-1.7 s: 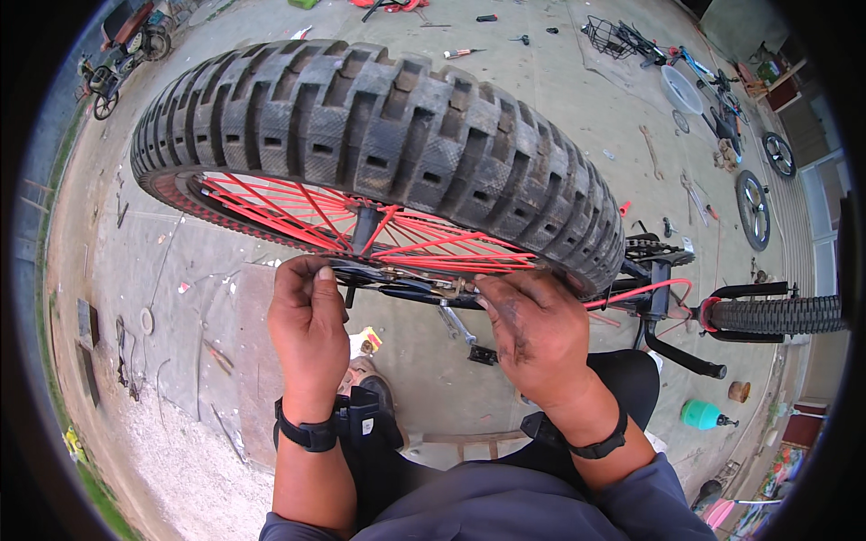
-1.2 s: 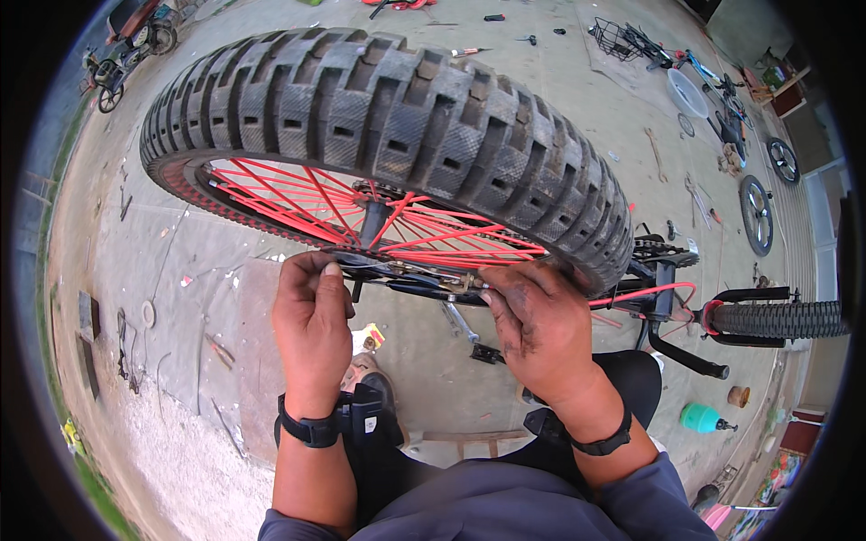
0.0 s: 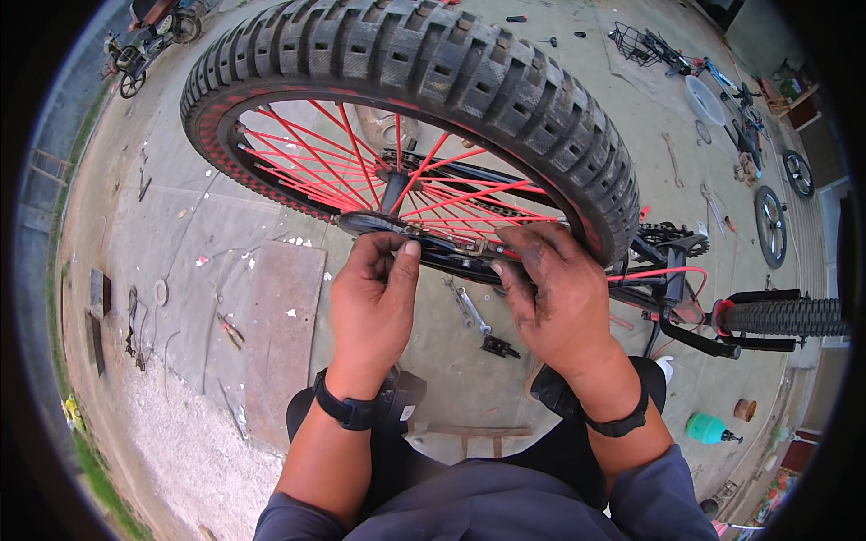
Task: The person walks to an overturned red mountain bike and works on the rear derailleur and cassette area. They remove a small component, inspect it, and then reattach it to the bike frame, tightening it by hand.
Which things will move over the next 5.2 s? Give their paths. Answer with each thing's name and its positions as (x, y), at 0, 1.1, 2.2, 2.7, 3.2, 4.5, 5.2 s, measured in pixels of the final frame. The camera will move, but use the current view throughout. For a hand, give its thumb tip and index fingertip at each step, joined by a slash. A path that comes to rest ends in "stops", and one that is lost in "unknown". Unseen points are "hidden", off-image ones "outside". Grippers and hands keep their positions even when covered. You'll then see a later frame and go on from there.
left hand: (412, 246)/(406, 248) (411, 228)/(394, 230) (418, 232)/(402, 232) stops
right hand: (503, 269)/(503, 237) (472, 274)/(456, 229) (441, 232)/(435, 225) (448, 233)/(429, 215) (438, 233)/(431, 224) (451, 232)/(428, 212) (450, 233)/(430, 212)

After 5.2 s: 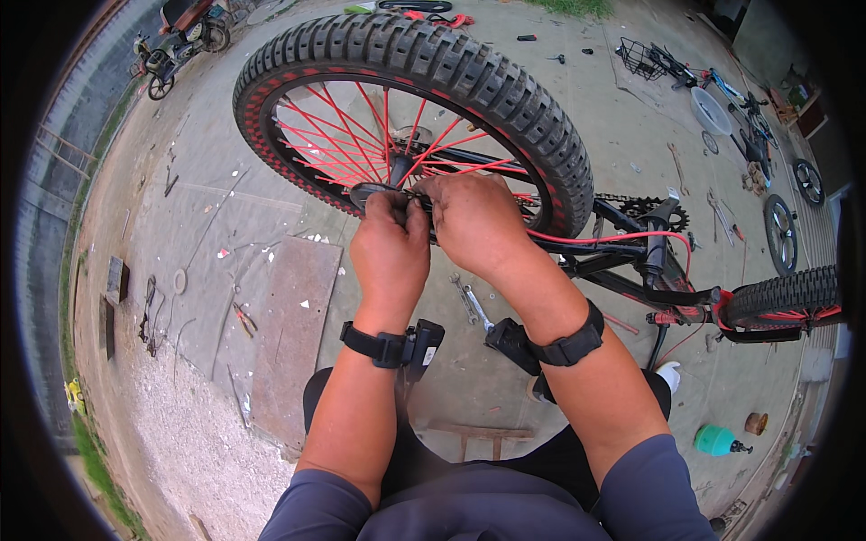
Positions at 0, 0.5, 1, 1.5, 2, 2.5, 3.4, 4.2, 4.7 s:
small metal socket: hidden hidden hidden hidden hidden (485, 302) (510, 305) (496, 292) (441, 248)
right hand: (443, 205)/(427, 190) (442, 203)/(426, 190) (432, 204)/(427, 200) (465, 215)/(456, 182) (533, 363)/(514, 331) (514, 316)/(508, 291) (513, 317)/(518, 299) (508, 305)/(508, 279) (477, 256)/(473, 213)

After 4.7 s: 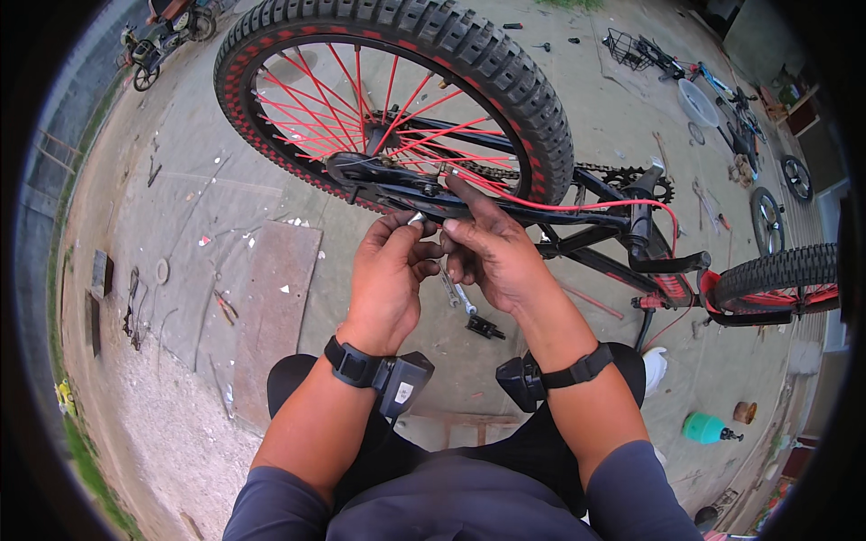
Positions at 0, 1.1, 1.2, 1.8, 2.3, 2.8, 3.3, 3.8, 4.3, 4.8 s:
small metal socket: (415, 219) (416, 209) (411, 211) (287, 210) (281, 231) (308, 237) (409, 340) (419, 341) (430, 341) (441, 342)
black folding multi-tool: (483, 327) (483, 327) (483, 327) (483, 327) (469, 317) (458, 305) (397, 359) (414, 333) (418, 324) (434, 304)
left hand: (412, 223)/(415, 216) (402, 208)/(416, 214) (401, 209)/(415, 214) (275, 223)/(283, 208) (269, 239)/(283, 220) (297, 245)/(307, 229) (415, 298)/(429, 326) (433, 297)/(463, 310) (451, 306)/(475, 322) (441, 287)/(472, 326)
right hand: (451, 224)/(448, 185) (443, 226)/(442, 176) (446, 227)/(445, 177) (487, 310)/(490, 307) (474, 327)/(480, 337) (489, 319)/(484, 325) (500, 340)/(492, 334) (469, 373)/(459, 353) (461, 365)/(450, 307) (469, 350)/(469, 303)

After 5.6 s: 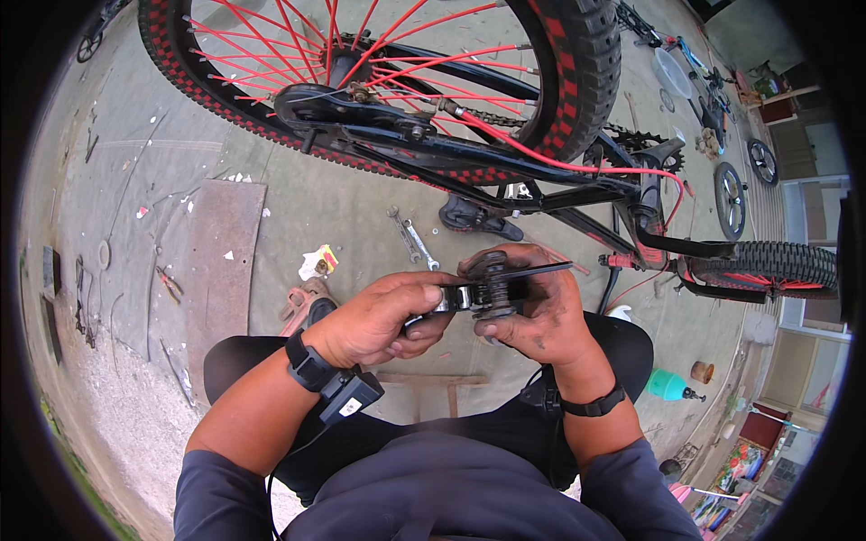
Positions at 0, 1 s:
small metal socket: (413, 321) (384, 234)
black folding multi-tool: (492, 287) (513, 262)
left hand: (437, 286)/(472, 294) (395, 250)/(398, 200)
right hand: (469, 334)/(484, 259) (490, 304)/(511, 235)

